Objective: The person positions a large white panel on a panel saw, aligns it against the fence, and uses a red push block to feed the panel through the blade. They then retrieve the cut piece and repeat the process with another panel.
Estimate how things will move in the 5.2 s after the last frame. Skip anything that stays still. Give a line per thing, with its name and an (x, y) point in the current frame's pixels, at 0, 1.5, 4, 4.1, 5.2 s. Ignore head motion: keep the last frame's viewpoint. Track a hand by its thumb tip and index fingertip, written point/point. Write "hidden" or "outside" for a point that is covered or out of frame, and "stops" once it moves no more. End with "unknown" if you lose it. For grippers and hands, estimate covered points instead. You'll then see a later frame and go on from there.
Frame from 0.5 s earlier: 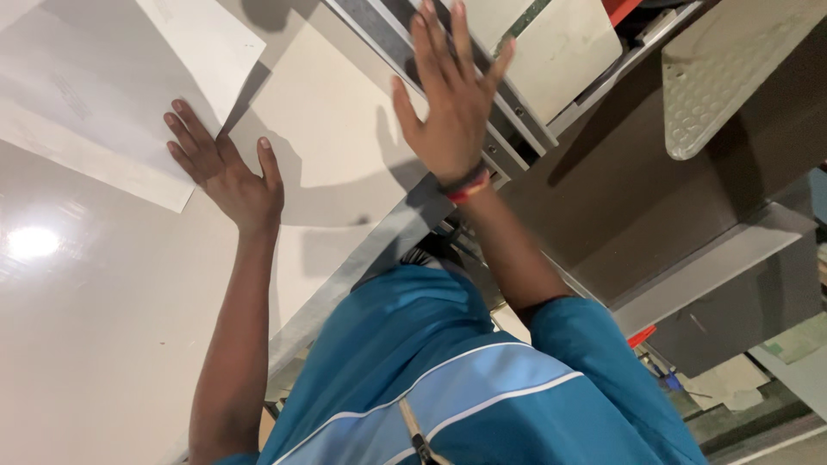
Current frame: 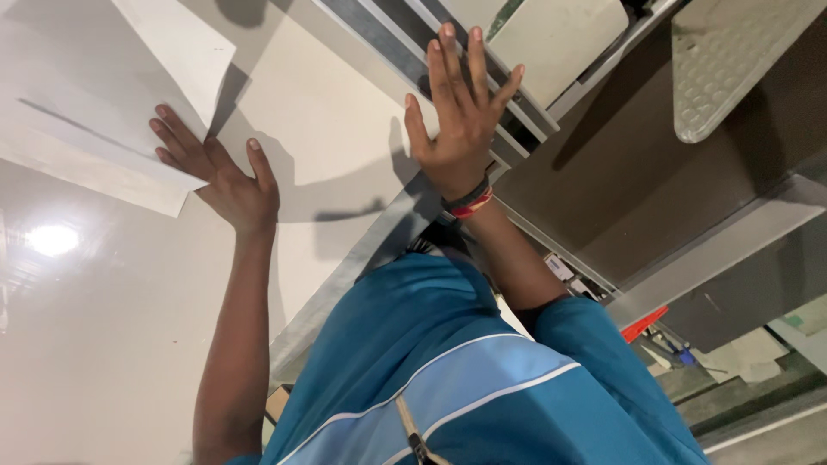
large white panel: (149, 258) (134, 267) (167, 280) (180, 281) (428, 157)
left hand: (246, 138)/(225, 139) (249, 138)/(221, 136) (281, 157)/(258, 154) (293, 163)/(266, 158) (577, 319)/(593, 289)
right hand: (414, 96)/(433, 44) (361, 54)/outside unknown

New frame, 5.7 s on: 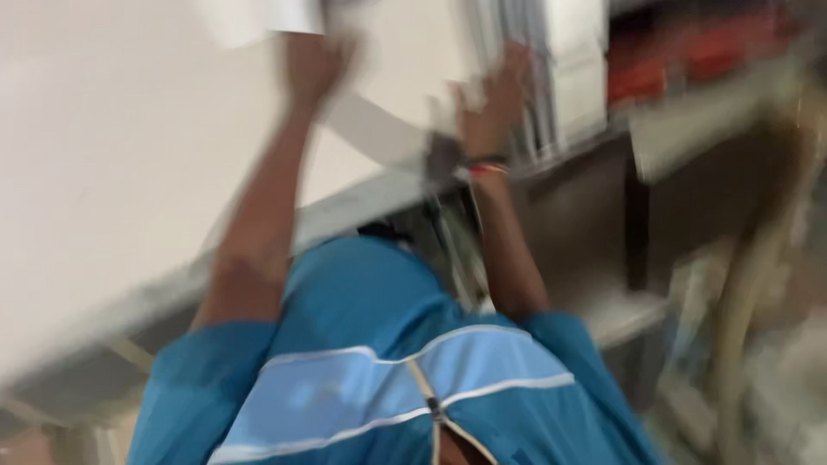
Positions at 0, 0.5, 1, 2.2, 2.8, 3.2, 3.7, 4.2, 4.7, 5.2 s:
large white panel: (142, 149) (98, 174) (85, 167) (87, 167) (66, 169) (60, 179) (48, 180) (53, 173) (64, 167) (69, 173)
left hand: (351, 36)/(319, 13) (185, 35)/outside (172, 32)/outside (173, 28)/outside (176, 24)/outside (174, 23)/(146, 1) (179, 24)/(150, 5) (178, 23)/(148, 2) (176, 21)/outside (177, 21)/outside
right hand: (451, 83)/(516, 49) (387, 104)/(431, 63) (398, 103)/(433, 65) (382, 82)/(396, 83) (359, 61)/(375, 65) (350, 49)/(367, 56) (335, 32)/(351, 40) (336, 39)/(349, 41) (336, 39)/(350, 43) (339, 37)/(355, 44)

